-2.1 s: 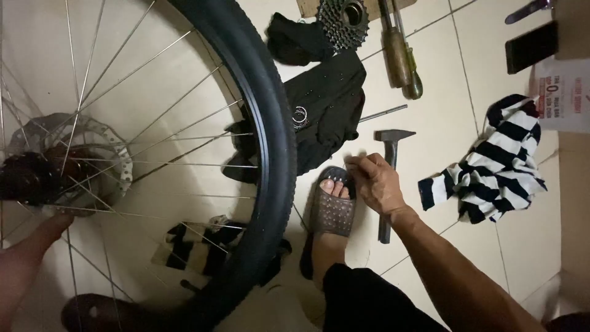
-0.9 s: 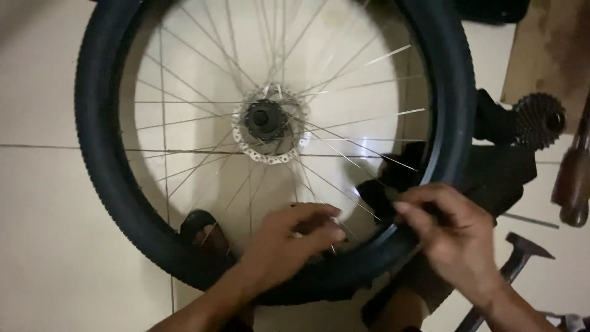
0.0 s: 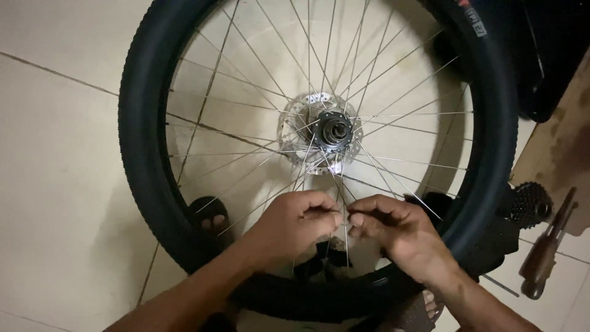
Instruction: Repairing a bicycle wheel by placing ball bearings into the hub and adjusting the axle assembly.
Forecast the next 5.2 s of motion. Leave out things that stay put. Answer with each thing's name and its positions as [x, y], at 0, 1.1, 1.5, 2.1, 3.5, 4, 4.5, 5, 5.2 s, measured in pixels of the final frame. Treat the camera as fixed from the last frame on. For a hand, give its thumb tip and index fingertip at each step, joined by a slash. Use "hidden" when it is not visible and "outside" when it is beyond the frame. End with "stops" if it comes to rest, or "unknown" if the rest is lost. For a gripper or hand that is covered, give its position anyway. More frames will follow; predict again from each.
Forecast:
thin metal spring ring: [346, 217] [343, 164] [347, 166] [345, 169] [340, 156] [336, 153] stops
left hand: [339, 221]/[339, 226] [339, 163]/[339, 157] [343, 172]/[341, 160] [341, 163]/[339, 157] [339, 161]/[335, 152] [332, 153]/[326, 147] stops
right hand: [352, 221]/[347, 213] [343, 169]/[343, 170] [349, 172]/[349, 173] [352, 183]/[349, 183] [344, 156]/[343, 155] [341, 151]/[341, 152] stops

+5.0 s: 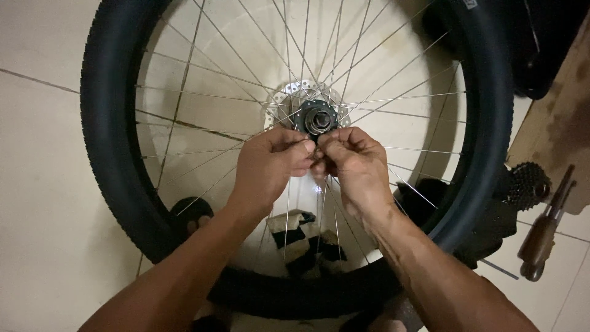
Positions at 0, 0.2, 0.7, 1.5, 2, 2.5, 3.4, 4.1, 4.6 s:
thin metal spring ring: [315, 142] [315, 142] [318, 148] [326, 153] [324, 155] [323, 156] [325, 153] [326, 124] [327, 120]
left hand: [313, 143]/[306, 138] [315, 142]/[307, 138] [318, 149]/[311, 143] [323, 156]/[321, 151] [320, 159]/[317, 154] [318, 152]/[314, 150] [320, 159]/[318, 145] [311, 131]/[316, 126] [310, 126]/[314, 120]
right hand: [321, 140]/[322, 141] [320, 140]/[322, 140] [323, 146]/[321, 138] [331, 157]/[328, 153] [332, 155]/[329, 155] [328, 162]/[325, 163] [319, 175]/[328, 153] [328, 139]/[334, 124] [331, 136]/[334, 118]

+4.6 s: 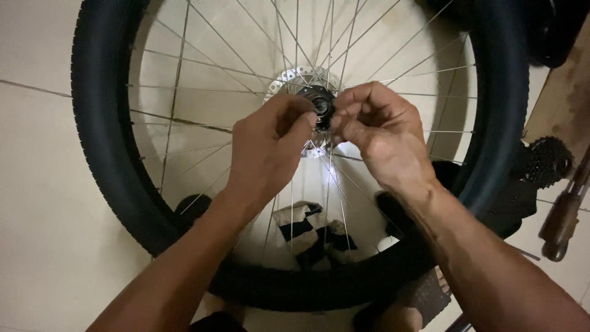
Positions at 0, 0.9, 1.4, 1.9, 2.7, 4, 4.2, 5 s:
left hand: [307, 116]/[311, 109] [303, 101]/[315, 93] [303, 107]/[311, 96] [303, 108]/[311, 97] [307, 111]/[312, 102] [305, 110]/[312, 98] stops
right hand: [330, 125]/[331, 106] [327, 124]/[315, 99] [328, 129]/[321, 98] [330, 121]/[326, 101] [332, 117]/[333, 101] [334, 113]/[329, 108] [337, 112]/[330, 109] [335, 113]/[332, 99]

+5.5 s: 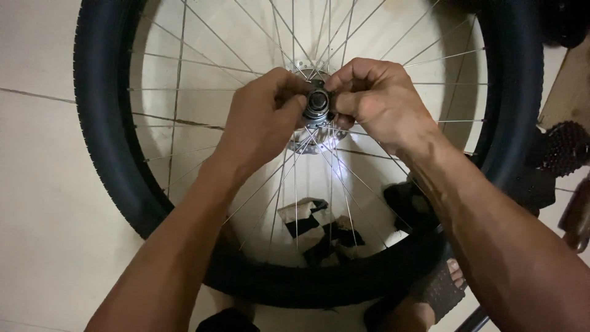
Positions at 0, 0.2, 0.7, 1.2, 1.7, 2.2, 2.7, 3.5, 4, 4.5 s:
thin metal spring ring: [318, 100] [317, 100] [317, 100] [316, 102] [325, 108] [329, 108] [328, 110] hidden hidden hidden
left hand: [299, 99]/[310, 93] [299, 99]/[308, 93] [296, 100]/[308, 92] [297, 101]/[307, 90] [309, 113]/[314, 95] [315, 121]/[318, 103] [312, 117]/[319, 97] stops
right hand: [334, 106]/[329, 94] [333, 106]/[327, 94] [333, 109]/[326, 98] [325, 113]/[323, 99] [334, 122]/[334, 102] [332, 125]/[340, 105] [331, 125]/[340, 105] [329, 125]/[340, 110] [331, 124]/[338, 118] [331, 125]/[338, 117]

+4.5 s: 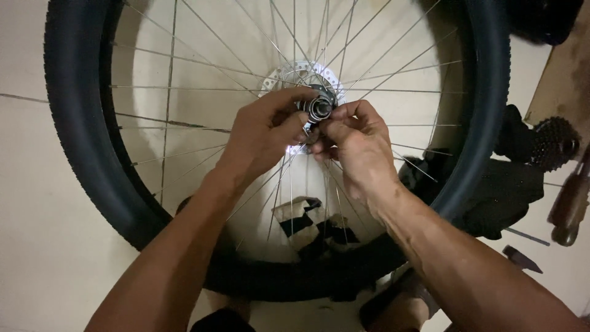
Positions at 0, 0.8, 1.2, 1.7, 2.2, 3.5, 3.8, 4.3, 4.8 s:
left hand: [300, 114]/[313, 94] [303, 118]/[311, 91] [310, 125]/[310, 93] [308, 123]/[315, 90] [309, 120]/[309, 91] [307, 112]/[306, 83] [308, 109]/[307, 79] [309, 108]/[308, 75] [309, 111]/[308, 80]
right hand: [323, 124]/[330, 116] [325, 126]/[322, 127] [327, 123]/[327, 125] [326, 124]/[324, 125] [326, 124]/[331, 112] [325, 113]/[329, 112] [332, 109]/[334, 111] stops

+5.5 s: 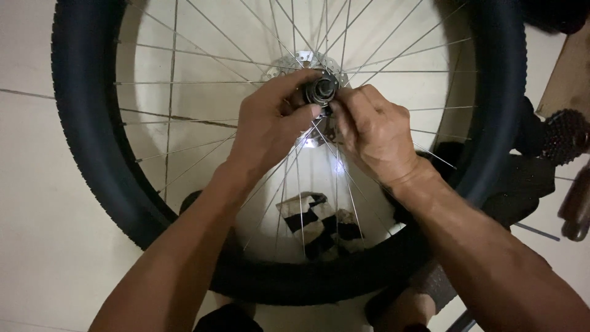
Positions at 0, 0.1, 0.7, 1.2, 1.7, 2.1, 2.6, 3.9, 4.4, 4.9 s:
left hand: [314, 105]/[315, 73] [313, 105]/[314, 73] [312, 103]/[313, 70] [313, 103]/[312, 71] [309, 108]/[308, 75] [310, 107]/[309, 79] [317, 111]/[317, 82] [317, 109]/[314, 104] [307, 107]/[311, 95] [308, 110]/[309, 96]
right hand: [336, 103]/[338, 101] [334, 103]/[337, 102] [333, 103]/[335, 102] [331, 103]/[335, 103] [332, 107]/[334, 104] [327, 110]/[330, 107] [334, 117]/[335, 104] [328, 122]/[338, 90] [327, 125]/[338, 88] [328, 124]/[333, 87]

